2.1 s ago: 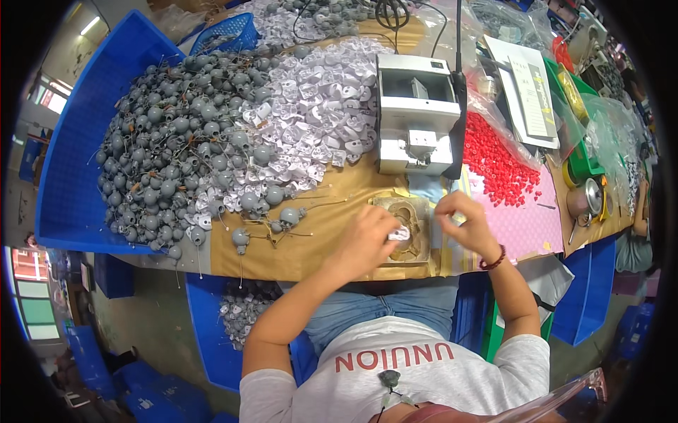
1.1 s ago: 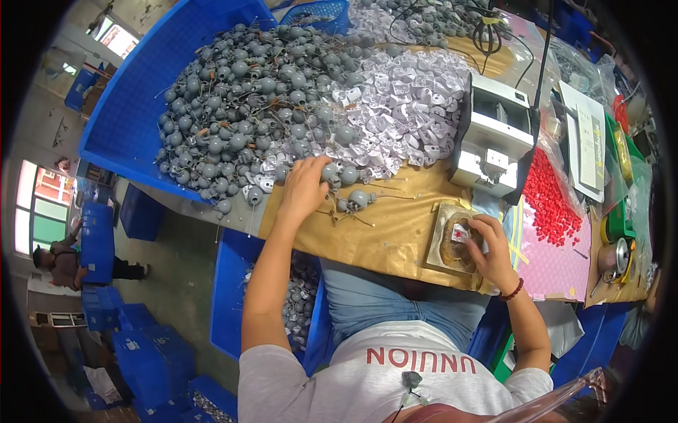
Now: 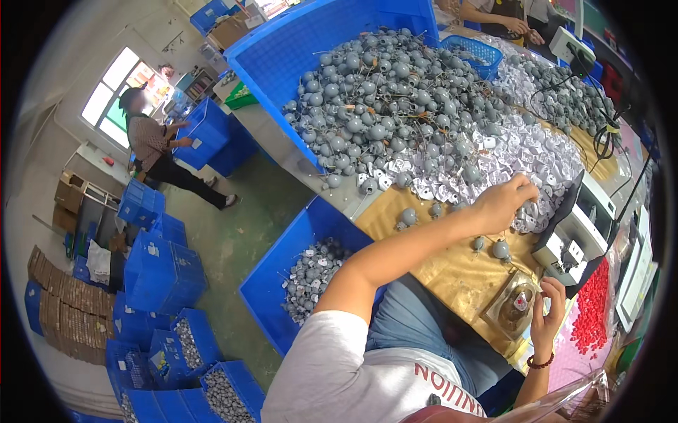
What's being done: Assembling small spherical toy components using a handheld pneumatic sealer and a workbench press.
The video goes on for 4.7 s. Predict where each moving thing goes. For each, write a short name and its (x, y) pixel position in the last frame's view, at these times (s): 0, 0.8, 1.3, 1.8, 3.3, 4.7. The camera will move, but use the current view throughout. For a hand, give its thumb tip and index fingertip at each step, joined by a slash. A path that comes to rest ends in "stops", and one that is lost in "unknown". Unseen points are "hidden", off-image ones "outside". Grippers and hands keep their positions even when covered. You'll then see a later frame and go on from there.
black electric screwdriver: (588, 272) (588, 272) (588, 272) (588, 272) (588, 272) (610, 223)
gray ball toy part with cord: (517, 258) (500, 320) (503, 307) (544, 319) (524, 296) (525, 297)
left hand: (515, 209)/(536, 202) (492, 327)/(502, 317) (506, 316)/(514, 293) (501, 307)/(521, 294) (503, 308)/(516, 303) (516, 305)/(527, 292)
right hand: (540, 298)/(544, 288) (515, 322)/(518, 308) (516, 322)/(520, 305) (512, 326)/(516, 308) (523, 302)/(535, 289) (587, 222)/(601, 214)

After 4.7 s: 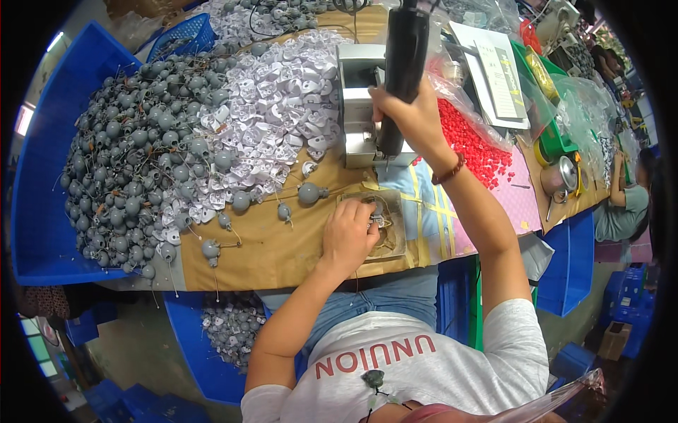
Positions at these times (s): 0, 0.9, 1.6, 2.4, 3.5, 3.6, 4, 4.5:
black electric screwdriver: (403, 74) (425, 181) (407, 195) (432, 120) stops
gray ball toy part with cord: (376, 208) hidden hidden (376, 215) (336, 261) (275, 303) hidden hidden
white plastic shell piece: (376, 220) hidden hidden hidden hidden (284, 304) hidden hidden
white plastic shell piece: (308, 168) (308, 168) (308, 168) (308, 168) (308, 168) (308, 168) (306, 168) (375, 229)
left hand: (373, 225)/(372, 207) (371, 228)/(367, 212) (377, 228)/(371, 207) (371, 229)/(368, 212) (327, 277)/(328, 256) (287, 293)/(287, 271) (302, 172)/(300, 158) (367, 222)/(367, 214)
right hand: (370, 98)/(384, 74) (369, 217)/(378, 179) (364, 218)/(369, 198) (403, 184)/(407, 165) (389, 193)/(380, 191) (403, 195)/(395, 192) (417, 205)/(412, 200) (441, 157)/(443, 154)

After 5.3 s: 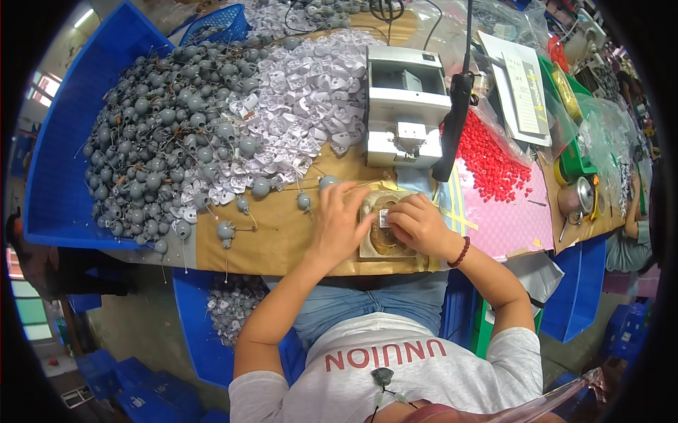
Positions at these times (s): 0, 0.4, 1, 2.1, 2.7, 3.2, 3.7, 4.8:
black electric screwdriver: (453, 127) (453, 127) (453, 127) (453, 127) (453, 127) (453, 127) (453, 127) (513, 128)
gray ball toy part with cord: (328, 184) (340, 195) (352, 248) hidden (433, 202) (402, 206) (392, 207) (394, 209)
left hand: (367, 216)/(364, 189) (336, 206)/(335, 181) (356, 264)/(360, 240) (371, 239)/(386, 217) (376, 236)/(386, 220) (377, 237)/(383, 223) (378, 237)/(384, 220) (388, 226)/(390, 209)
right hand: (394, 226)/(391, 220) (393, 233)/(388, 220) (397, 222)/(393, 215) (409, 236)/(393, 223) (431, 213)/(432, 195) (406, 208)/(399, 186) (390, 215)/(396, 192) (464, 119)/(488, 97)

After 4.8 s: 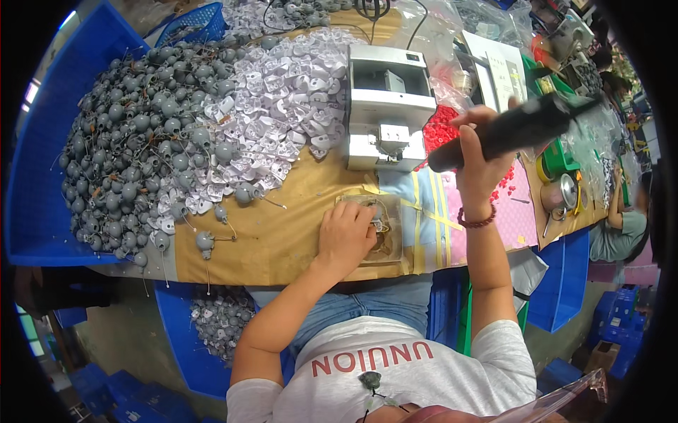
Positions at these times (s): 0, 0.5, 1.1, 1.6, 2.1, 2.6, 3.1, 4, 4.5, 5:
black electric screwdriver: (503, 132) (418, 73) (436, 157) (437, 202) (426, 183) (436, 127) stops
white plastic shell piece: hidden hidden hidden hidden hidden hidden hidden hidden (301, 236) (376, 223)
small red plastic insert: hidden hidden hidden hidden hidden hidden hidden hidden (442, 180) (381, 221)
left hand: (372, 230)/(374, 214) (371, 229)/(372, 213) (368, 230)/(371, 211) (369, 232)/(369, 216) (371, 230)/(367, 211) (371, 233)/(369, 215) (369, 236)/(369, 220) (302, 164)/(301, 148) (297, 253)/(300, 244) (369, 234)/(374, 222)
right hand: (451, 122)/(477, 100) (382, 85)/(398, 73) (379, 192)/(394, 141) (373, 222)/(391, 179) (368, 221)/(376, 198) (410, 196)/(417, 173) (371, 192)/(368, 192) (453, 169)/(453, 165) (443, 185)/(444, 180) (387, 224)/(393, 220)

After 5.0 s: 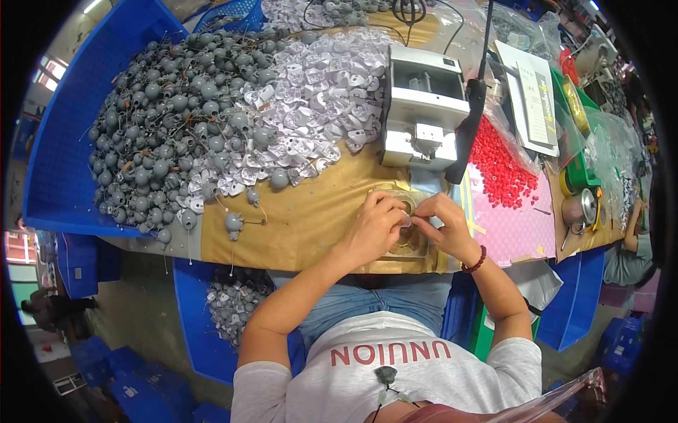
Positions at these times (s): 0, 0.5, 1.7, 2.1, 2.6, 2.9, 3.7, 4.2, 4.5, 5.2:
gray ball toy part with cord: (279, 180) (277, 177) (374, 246) (381, 248) hidden hidden (443, 228) (427, 209) (407, 209) (408, 208)
left hand: (397, 229)/(403, 218) (283, 188)/(275, 163) (375, 263)/(388, 257) (378, 260)/(392, 255) (381, 256)/(392, 252) (385, 240)/(400, 217) (392, 238)/(400, 219) (389, 237)/(399, 220) (388, 239)/(398, 224) (399, 228)/(405, 207)
right hand: (415, 221)/(422, 217) (407, 230)/(403, 220) (415, 245)/(405, 239) (410, 230)/(404, 223) (412, 238)/(402, 225) (416, 237)/(407, 222) (438, 234)/(435, 216) (422, 221)/(418, 203) (403, 219)/(412, 207) (461, 138)/(473, 123)

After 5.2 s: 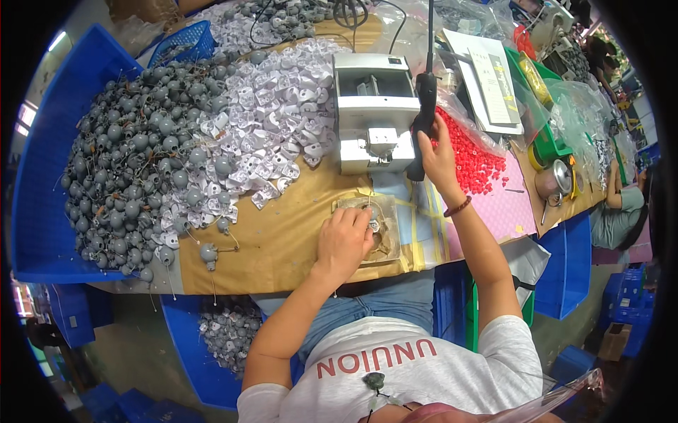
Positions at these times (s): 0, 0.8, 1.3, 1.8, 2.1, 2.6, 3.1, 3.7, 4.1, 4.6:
black electric screwdriver: (423, 125) (422, 70) (415, 144) (412, 177) (411, 194) (407, 166) (424, 134) stops
gray ball toy part with cord: (371, 215) (370, 214) hidden hidden hidden hidden (372, 223) (372, 217) (276, 314) hidden
white plastic shell piece: (374, 225) (373, 225) hidden hidden hidden hidden hidden hidden (282, 342) hidden
left hand: (367, 234)/(369, 213) (368, 232)/(367, 215) (368, 231)/(364, 216) (365, 231)/(360, 220) (367, 233)/(362, 219) (365, 231)/(359, 214) (366, 236)/(365, 218) (367, 234)/(365, 216) (287, 311)/(289, 296) (310, 231)/(307, 217)
right hand: (416, 134)/(426, 117) (378, 85)/(391, 55) (369, 180)/(377, 127) (363, 214)/(368, 168) (363, 228)/(363, 190) (366, 208)/(370, 182) (425, 172)/(431, 153) (368, 192)/(364, 190) (407, 206)/(400, 203) (441, 195)/(440, 191)

